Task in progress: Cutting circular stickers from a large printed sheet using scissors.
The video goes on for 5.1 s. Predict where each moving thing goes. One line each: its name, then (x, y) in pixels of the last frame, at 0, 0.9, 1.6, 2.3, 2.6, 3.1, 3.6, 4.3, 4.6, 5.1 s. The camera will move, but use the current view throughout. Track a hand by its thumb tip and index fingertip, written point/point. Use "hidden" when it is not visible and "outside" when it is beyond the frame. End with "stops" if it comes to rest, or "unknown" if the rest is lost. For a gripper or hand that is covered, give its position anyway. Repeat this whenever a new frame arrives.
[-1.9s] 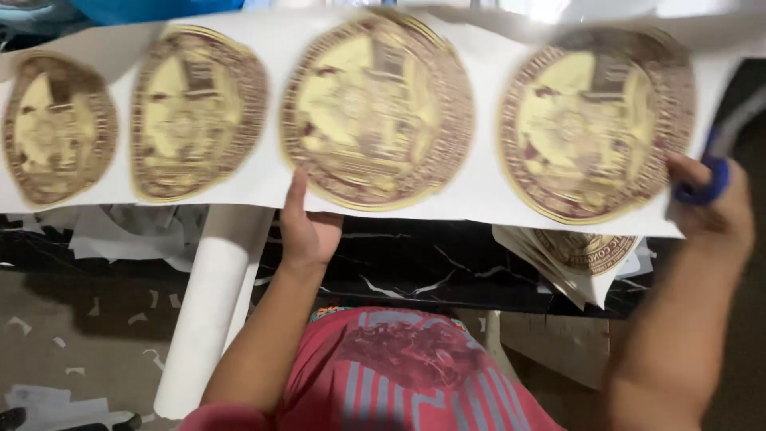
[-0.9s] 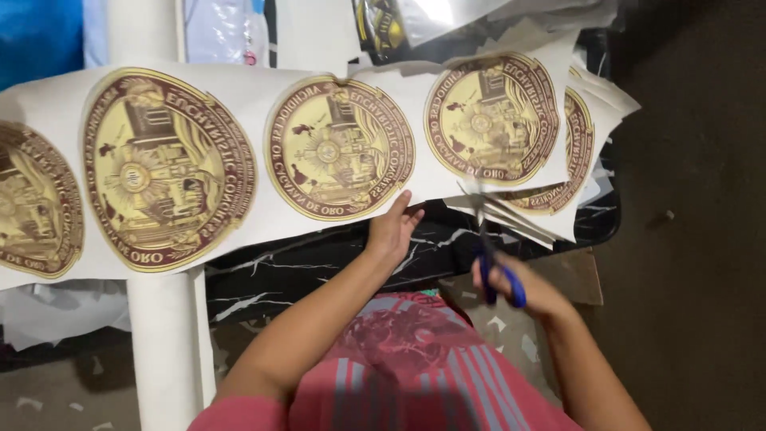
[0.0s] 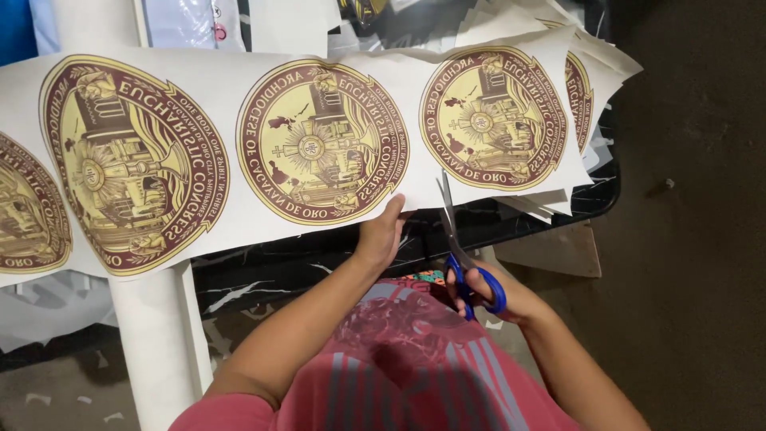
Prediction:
blue-handled scissors: (458, 254) (452, 243) (447, 207) (442, 178) (442, 175) (432, 140) (483, 103) (547, 70) (520, 17) (520, 23)
long sheet of printed round seals: (281, 153) (280, 164) (272, 161) (270, 163) (270, 159) (221, 159) (216, 162) stops
cut square with round seal sticker: hidden hidden hidden hidden hidden (494, 118) (484, 118) (480, 117) stops
left hand: (401, 198)/(398, 180) (403, 208)/(407, 192) (409, 218)/(417, 207) (402, 220)/(405, 204) (402, 218)/(405, 205) (397, 216)/(399, 202) (401, 214)/(412, 223) (481, 89)/(482, 47) (480, 88)/(478, 47) (474, 93)/(477, 49)
right hand: (475, 275)/(451, 284) (448, 255)/(447, 265) (446, 212)/(425, 228) (435, 185)/(419, 198) (433, 185)/(423, 196) (423, 146)/(416, 165) (457, 114)/(472, 119) (529, 97)/(548, 92) (512, 50)/(540, 8) (495, 53)/(537, 18)

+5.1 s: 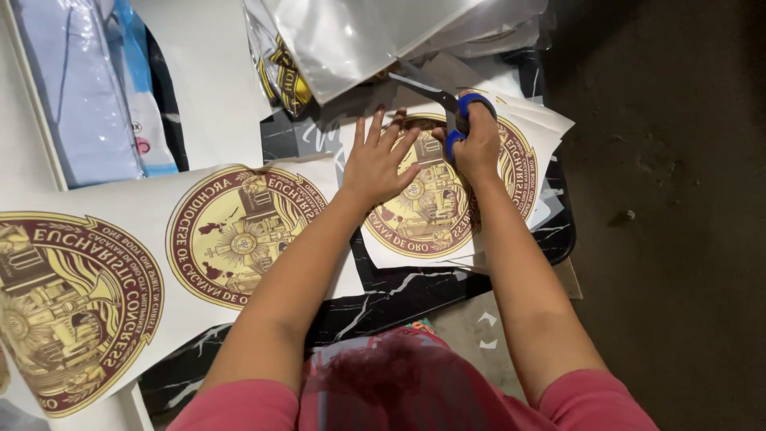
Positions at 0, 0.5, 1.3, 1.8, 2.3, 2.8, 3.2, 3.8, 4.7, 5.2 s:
blue-handled scissors: (450, 103) (510, 171) (486, 169) (500, 172) (568, 181) (533, 169) (515, 146) (517, 146) (431, 200) (267, 124)
long sheet of printed round seals: (168, 266) (168, 266) (168, 266) (168, 266) (168, 266) (168, 266) (168, 266) (168, 266) (117, 281) (84, 280)
cut square with round seal sticker: (421, 189) (432, 188) (426, 187) (423, 190) (452, 197) (467, 190) (458, 191) (459, 193) (431, 196) (431, 196)
left hand: (418, 166)/(415, 128) (421, 195)/(407, 155) (457, 210)/(451, 174) (406, 207)/(380, 170) (394, 203)/(383, 169) (437, 185)/(435, 150) (435, 186)/(441, 153) (439, 189)/(439, 153) (370, 294)/(358, 249) (257, 318)/(261, 290)
right hand: (432, 129)/(464, 98) (477, 179)/(505, 180) (464, 186)/(504, 170) (470, 176)/(505, 168) (529, 188)/(540, 184) (517, 178)/(541, 174) (484, 165)/(523, 152) (487, 167)/(525, 155) (406, 198)/(425, 172) (286, 148)/(288, 132)

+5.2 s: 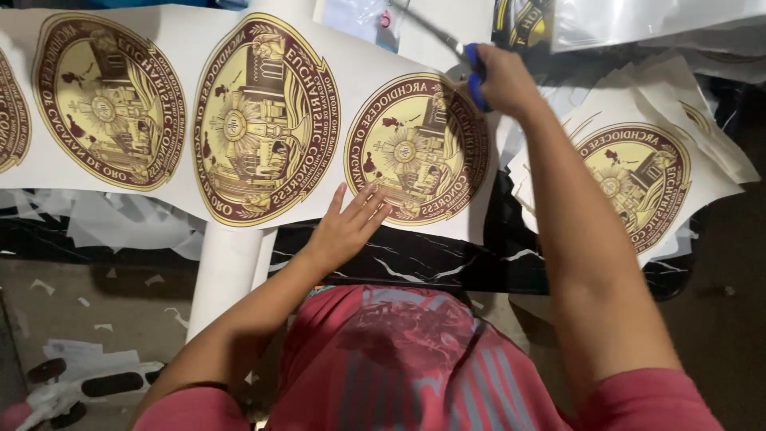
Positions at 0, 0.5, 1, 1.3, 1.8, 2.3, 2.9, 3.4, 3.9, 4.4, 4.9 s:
blue-handled scissors: (461, 50) (488, 72) (505, 69) (530, 106) (673, 97) (647, 165) (476, 277) (464, 261) (468, 249) (472, 242) (475, 220)
long sheet of printed round seals: (245, 126) (265, 134) (299, 149) (305, 149) (349, 130) (327, 116) (336, 120) (339, 123) (344, 130) (339, 134) (331, 135)
left hand: (371, 227)/(388, 202) (332, 235)/(333, 235) (315, 208)/(318, 193) (296, 207)/(314, 186) (374, 218)/(379, 200) (402, 193)/(404, 183) (437, 199)/(438, 183) (443, 199)/(448, 187) (449, 213)/(453, 199) (450, 224)/(454, 218) (449, 227)/(455, 224)
right hand: (465, 82)/(476, 66) (471, 97)/(480, 92) (484, 100)/(496, 91) (498, 123)/(514, 119) (640, 96)/(654, 89) (607, 169)/(617, 172) (485, 308)/(462, 301) (467, 283)/(453, 289) (471, 267)/(451, 273) (470, 250)/(451, 258) (470, 225)/(449, 234)

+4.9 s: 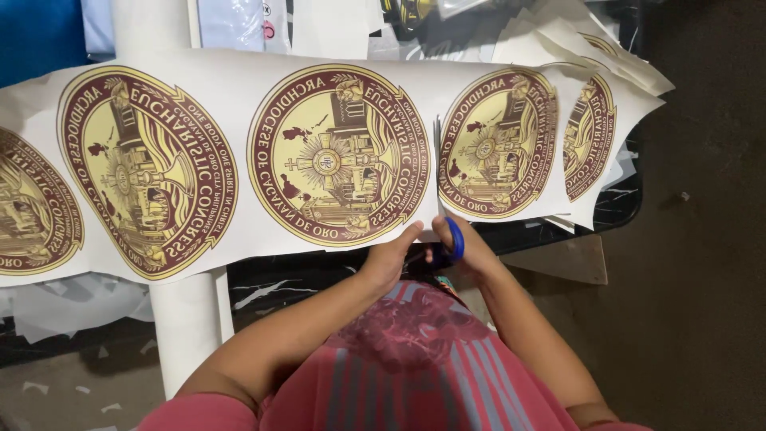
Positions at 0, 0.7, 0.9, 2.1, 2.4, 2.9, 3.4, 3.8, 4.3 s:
blue-handled scissors: (442, 210) (451, 174) (454, 155) (612, 183) (658, 193) (545, 91) (579, 79) (571, 75) (424, 167)
long sheet of printed round seals: (281, 158) (237, 157) (232, 154) (222, 164) (222, 164) (222, 164) (222, 164) (222, 164) (181, 167)
cut square with round seal sticker: hidden (510, 141) (510, 141) (524, 129) (565, 125) (550, 131) (534, 140) (522, 135) (529, 137)
left hand: (419, 224)/(424, 218) (424, 230)/(422, 211) (423, 230)/(422, 213) (456, 141)/(465, 122) (494, 129)/(505, 110) (543, 178)/(530, 151) (532, 184)/(542, 146) (483, 221)/(488, 179) (388, 242)/(378, 231)
right hand: (437, 218)/(422, 228) (441, 186)/(424, 185) (444, 165)/(427, 166) (585, 183)/(600, 179) (623, 193)/(638, 196) (534, 122)/(567, 76) (554, 108)/(595, 66) (549, 101)/(582, 66) (403, 178)/(412, 175)

